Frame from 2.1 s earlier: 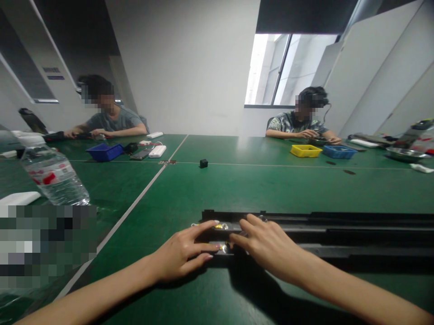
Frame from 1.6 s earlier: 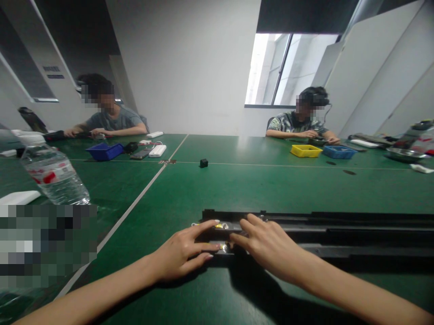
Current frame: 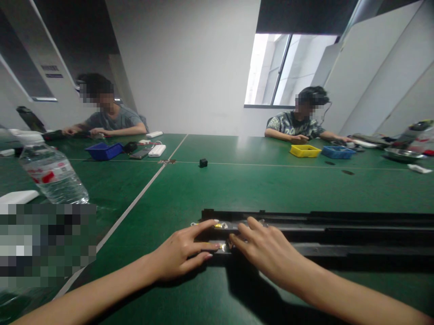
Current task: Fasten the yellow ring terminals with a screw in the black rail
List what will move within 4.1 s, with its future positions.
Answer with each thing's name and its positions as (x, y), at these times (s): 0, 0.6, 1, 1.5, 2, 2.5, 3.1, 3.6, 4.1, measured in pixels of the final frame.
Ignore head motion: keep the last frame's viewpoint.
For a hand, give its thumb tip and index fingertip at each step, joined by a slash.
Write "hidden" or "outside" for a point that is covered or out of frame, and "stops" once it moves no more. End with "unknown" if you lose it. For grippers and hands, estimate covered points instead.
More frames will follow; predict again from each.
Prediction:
right hand: (244, 244)/(233, 238) (245, 249)/(236, 242) (246, 247)/(236, 241) (245, 250)/(240, 248) (249, 250)/(240, 249) (248, 250)/(240, 250) (246, 242)/(242, 246) (245, 239)/(244, 243) (242, 238)/(241, 241)

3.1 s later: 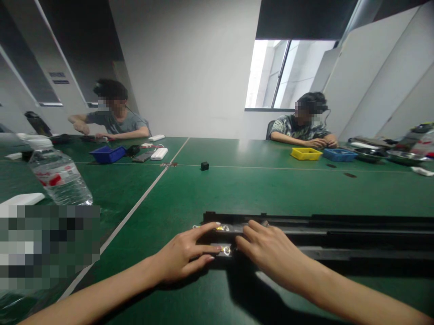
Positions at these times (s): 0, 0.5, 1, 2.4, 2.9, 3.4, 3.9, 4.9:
right hand: (248, 245)/(243, 248) (246, 242)/(245, 246) (244, 241)/(242, 244) (237, 239)/(235, 241) (238, 240)/(236, 241) (237, 245)/(235, 245) (240, 241)/(239, 240) (235, 242)/(237, 241)

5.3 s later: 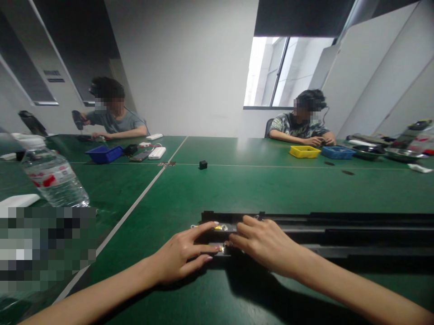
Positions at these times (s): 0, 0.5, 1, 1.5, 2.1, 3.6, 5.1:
small metal screw: (227, 245) (227, 246) (227, 247) (227, 247) (229, 249) (231, 233) (226, 245)
right hand: (237, 243)/(236, 243) (240, 244)/(236, 246) (242, 248)/(236, 245) (242, 249)/(234, 243) (241, 248)/(235, 245) (243, 236)/(232, 231) (239, 242)/(231, 239)

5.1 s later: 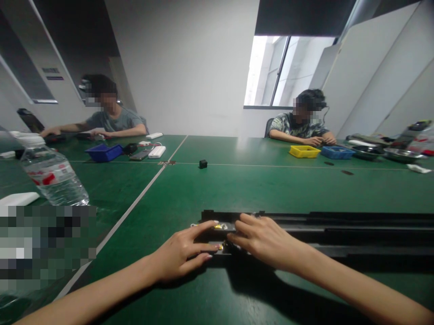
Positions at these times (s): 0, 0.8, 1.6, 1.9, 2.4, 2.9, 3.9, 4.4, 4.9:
right hand: (238, 240)/(231, 237) (241, 246)/(234, 244) (237, 235)/(235, 238) (236, 238)/(235, 241) (234, 236)/(232, 240) (234, 237)/(236, 241) (239, 241)/(242, 245) (243, 244)/(244, 251) (246, 245)/(243, 252)

